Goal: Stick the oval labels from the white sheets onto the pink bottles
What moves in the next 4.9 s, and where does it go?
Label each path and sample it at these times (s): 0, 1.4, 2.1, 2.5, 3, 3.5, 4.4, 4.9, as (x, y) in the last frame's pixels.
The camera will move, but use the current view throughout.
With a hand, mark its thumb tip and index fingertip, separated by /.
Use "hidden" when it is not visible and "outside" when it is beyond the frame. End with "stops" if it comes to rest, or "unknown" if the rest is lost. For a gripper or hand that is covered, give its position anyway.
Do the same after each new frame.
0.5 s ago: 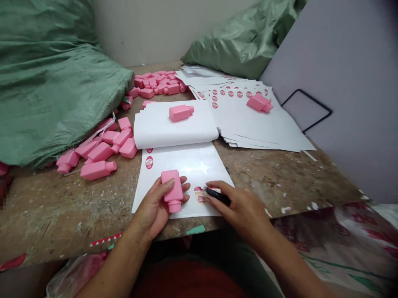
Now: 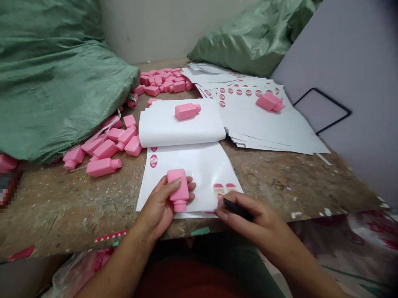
pink plastic bottle: (178, 190) (188, 211) (189, 220) (181, 221) (177, 215) (179, 217) (181, 223) (186, 224)
cream and pink label: (220, 195) (193, 212) (188, 215) (180, 215) (176, 208) (179, 210) (181, 214) (187, 216)
black craft knife: (237, 209) (213, 203) (211, 200) (209, 199) (200, 232) hidden hidden hidden
left hand: (181, 179)/(181, 174) (185, 192)/(189, 182) (209, 232)/(190, 190) (172, 197)/(177, 188) (161, 192)/(176, 188) (167, 192)/(180, 189) (172, 192)/(184, 203) (177, 195)/(187, 199)
right hand: (216, 202)/(221, 213) (199, 199)/(201, 194) (194, 199)/(194, 196) (198, 202)/(193, 201) (204, 227)/(189, 218) (204, 227)/(194, 228) (199, 234)/(181, 228) (202, 228)/(189, 231)

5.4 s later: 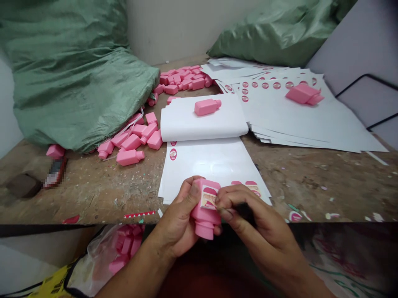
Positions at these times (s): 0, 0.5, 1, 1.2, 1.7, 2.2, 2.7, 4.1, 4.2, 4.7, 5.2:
pink plastic bottle: (207, 208) (203, 208) (185, 191) (193, 201) (191, 193) (187, 192) (176, 186) (193, 203) (193, 201) (188, 198) (189, 223)
cream and pink label: (209, 199) (209, 195) (197, 201) (210, 215) (205, 210) (204, 210) (211, 200) (206, 199) stops
black craft knife: (244, 212) (248, 206) (272, 213) (237, 185) (224, 191) (230, 195) (243, 196) (248, 206) (247, 203) (242, 196) (242, 202)
left hand: (198, 181)/(203, 182) (194, 183)/(199, 182) (185, 205)/(182, 177) (198, 227)/(193, 180) (196, 214)/(191, 173) (191, 215)/(187, 177) (166, 175)/(172, 161) (179, 175)/(192, 175) (175, 173)/(191, 175) (192, 190)/(186, 174) (210, 251)/(205, 194)
right hand: (223, 205)/(223, 216) (227, 200)/(227, 209) (232, 208)/(219, 203) (221, 179)/(211, 196) (205, 197)/(203, 199) (202, 201)/(204, 204) (211, 193)/(213, 194) (214, 198)/(211, 195) (212, 196)/(211, 192) (209, 189)/(212, 181) (211, 195)/(210, 184)

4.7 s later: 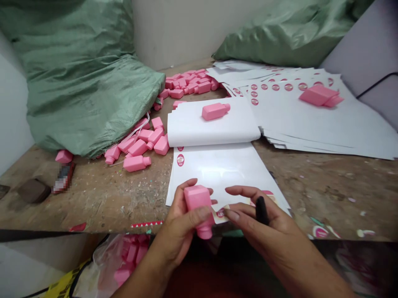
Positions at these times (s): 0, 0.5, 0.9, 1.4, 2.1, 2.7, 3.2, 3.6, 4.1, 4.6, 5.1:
pink plastic bottle: (200, 210) (203, 240) (206, 247) (199, 227) (213, 220) (211, 217) (209, 216) (211, 218) (212, 217) (209, 222) (205, 219)
cream and pink label: (221, 214) (221, 211) (228, 220) (248, 215) (221, 220) (217, 217) (219, 215) (218, 216) (215, 218) (210, 222) (205, 213)
black craft knife: (261, 211) (261, 218) (279, 214) (295, 221) (254, 211) (249, 209) (249, 209) (249, 212) (243, 219) (244, 209) (250, 206)
left hand: (204, 203)/(196, 183) (228, 276)/(219, 207) (234, 292)/(221, 214) (224, 244)/(210, 202) (193, 190)/(206, 188) (194, 190)/(205, 188) (211, 206)/(206, 187) (216, 212)/(207, 189) (213, 207)/(203, 188) (205, 201)/(206, 191) (218, 218)/(199, 185)
right hand: (223, 203)/(224, 192) (227, 209)/(222, 195) (238, 206)/(231, 205) (252, 207)/(255, 217) (221, 200)/(233, 221) (218, 200)/(229, 219) (219, 200)/(227, 218) (221, 202)/(227, 217) (223, 206)/(224, 203) (214, 204)/(217, 203) (218, 201)/(210, 197)

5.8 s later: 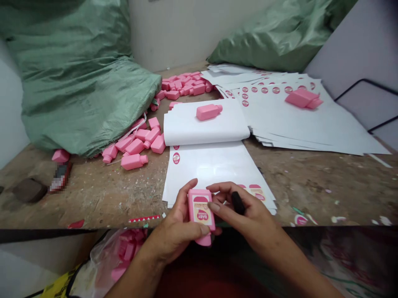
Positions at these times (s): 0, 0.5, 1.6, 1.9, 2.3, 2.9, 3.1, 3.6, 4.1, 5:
pink plastic bottle: (134, 161) (134, 161) (134, 161) (133, 161) (160, 174) (216, 166) (233, 175) (232, 174) (230, 173) (228, 178)
cream and pink label: (244, 189) (244, 189) (244, 189) (244, 189) (244, 189) (244, 189) (244, 189) (244, 189) (244, 189) (282, 198)
black craft knife: (238, 203) (243, 204) hidden hidden (248, 200) (277, 194) (272, 194) (269, 190) (268, 191) (312, 194)
left hand: (212, 230)/(196, 181) (215, 240)/(198, 184) (137, 171)/(143, 162) (135, 164)/(138, 154) (162, 174)/(152, 157) (212, 170)/(215, 165) (238, 178)/(239, 171) (249, 173)/(236, 167) (244, 170)/(233, 167) (242, 174)/(227, 162)

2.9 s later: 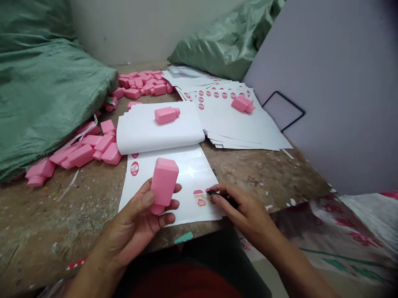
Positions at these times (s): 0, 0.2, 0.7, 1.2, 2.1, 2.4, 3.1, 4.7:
pink plastic bottle: (163, 185) (179, 194) (185, 186) (184, 184) (180, 193) (180, 214) (180, 218) (181, 227)
cream and pink label: (200, 199) (200, 199) (200, 199) (200, 199) (222, 210) (199, 211) (189, 215) (181, 215)
black craft knife: (224, 197) (221, 197) (218, 194) (218, 194) (245, 203) (220, 199) (215, 207) (204, 210)
left hand: (157, 192)/(166, 180) (183, 199)/(189, 184) (200, 183)/(191, 174) (195, 180)/(189, 174) (192, 186)/(182, 171) (180, 193)/(183, 184) (178, 208)/(178, 184) (195, 223)/(178, 192)
right hand: (215, 194)/(209, 192) (214, 194)/(209, 193) (213, 190)/(210, 193) (212, 190)/(210, 193) (221, 203)/(223, 202) (201, 202)/(204, 187) (196, 203)/(197, 200) (188, 209)/(187, 194)

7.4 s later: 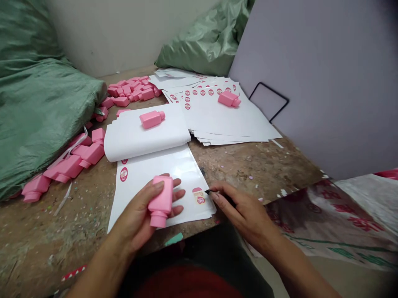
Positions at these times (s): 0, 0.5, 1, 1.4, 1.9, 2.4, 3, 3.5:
pink plastic bottle: (161, 199) (196, 218) stops
black craft knife: (224, 197) (219, 194) (218, 193) stops
left hand: (166, 185)/(165, 176) (190, 229)/(202, 197) (190, 228)/(203, 196) (190, 228)/(203, 196) (191, 228)/(202, 196) (189, 230)/(201, 196) stops
right hand: (215, 193)/(209, 193) (212, 188)/(207, 190) (210, 186)/(206, 189) stops

